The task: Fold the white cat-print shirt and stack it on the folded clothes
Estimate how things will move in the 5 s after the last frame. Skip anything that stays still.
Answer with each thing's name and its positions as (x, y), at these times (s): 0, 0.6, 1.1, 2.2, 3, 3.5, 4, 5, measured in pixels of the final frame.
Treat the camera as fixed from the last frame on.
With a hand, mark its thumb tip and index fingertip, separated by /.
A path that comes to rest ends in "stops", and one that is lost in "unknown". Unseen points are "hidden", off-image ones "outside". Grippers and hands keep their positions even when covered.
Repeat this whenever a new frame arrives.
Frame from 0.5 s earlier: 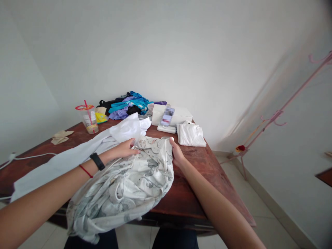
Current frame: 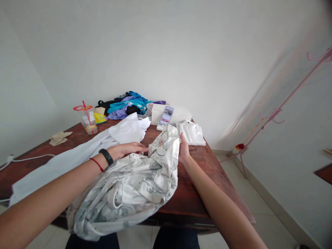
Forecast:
white cat-print shirt: (132, 183) (138, 185) (136, 176) (136, 183) (142, 193) (142, 194) (155, 209) (162, 217)
left hand: (149, 151)/(148, 153) (162, 149)/(161, 150) unknown
right hand: (182, 131)/(164, 134) (178, 137)/(170, 138) (183, 137)/(183, 139) (167, 154)/(170, 152) (173, 160)/(174, 159) (179, 158)/(180, 161) (188, 179)/(192, 180) (203, 160)/(204, 160)

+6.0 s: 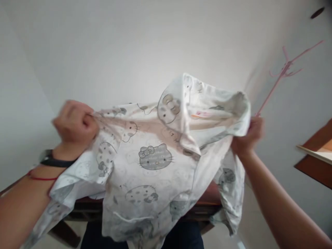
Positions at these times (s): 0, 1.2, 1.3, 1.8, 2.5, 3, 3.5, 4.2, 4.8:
white cat-print shirt: (161, 163) (164, 183) (164, 183) (163, 183) (162, 183) (162, 183) (161, 181) (155, 182) (153, 179)
left hand: (94, 123)/(99, 119) (158, 151)/(156, 143) (157, 150)/(155, 143) (157, 152)/(158, 146) (156, 152)/(157, 147) (156, 152)/(157, 147) (156, 149)/(158, 145) (160, 157)/(161, 155) (153, 142)/(159, 148)
right hand: (233, 122)/(235, 124) (188, 150)/(189, 151) (188, 149)/(190, 152) (196, 157)/(197, 155) (229, 192)/(241, 197) (232, 194)/(245, 201) unknown

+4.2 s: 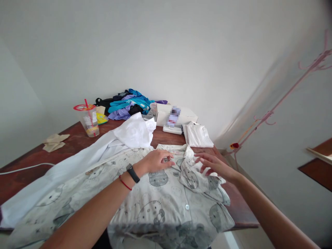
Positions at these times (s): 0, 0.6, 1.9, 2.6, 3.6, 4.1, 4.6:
white cat-print shirt: (169, 197) (168, 198) (173, 190) (175, 191) (171, 190) stops
left hand: (175, 164)/(174, 160) (166, 144)/(171, 150) (168, 149)/(164, 150) (168, 149)/(164, 150) unknown
right hand: (200, 161)/(193, 158) (205, 150)/(191, 144) (190, 148)/(189, 151) (189, 149)/(188, 152) (187, 151)/(186, 154) stops

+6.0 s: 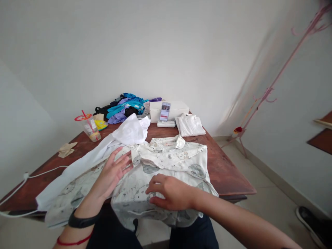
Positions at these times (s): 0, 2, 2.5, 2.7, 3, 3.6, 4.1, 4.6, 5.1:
left hand: (130, 158)/(124, 146) (135, 150)/(129, 154) (134, 153)/(132, 156) (133, 154)/(131, 148) (147, 155)/(146, 143) (150, 176)/(149, 150) (148, 173)/(151, 174) (155, 164)/(153, 160) (168, 162)/(170, 154)
right hand: (152, 201)/(146, 195) (189, 164)/(189, 153) (194, 164)/(194, 155) (186, 182)/(184, 169) (186, 193)/(178, 184) (188, 153)/(189, 144) (189, 150)/(190, 141) unknown

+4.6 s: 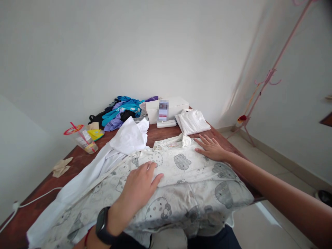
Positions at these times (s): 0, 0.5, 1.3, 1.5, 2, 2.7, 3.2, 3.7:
left hand: (160, 175)/(157, 170) (174, 169)/(175, 158) (173, 169)/(174, 160) (173, 169)/(174, 160) (173, 169)/(174, 161) (184, 156)/(178, 145) (180, 164)/(180, 156) (82, 229)/(96, 207)

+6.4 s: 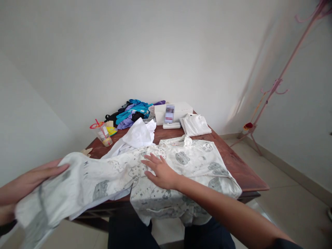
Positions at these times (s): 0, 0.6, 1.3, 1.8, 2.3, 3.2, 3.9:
white cat-print shirt: (169, 181) (179, 180) (177, 175) (183, 176) (183, 177) stops
left hand: (73, 161)/(81, 161) (155, 152)/(158, 143) (192, 210)/(197, 193) (173, 179)/(168, 171) unknown
right hand: (145, 174)/(140, 161) (159, 177)/(161, 153) (186, 147)/(182, 148) (222, 143)/(217, 144) (214, 156)/(214, 157) (215, 157)/(219, 159) (214, 149)/(215, 150)

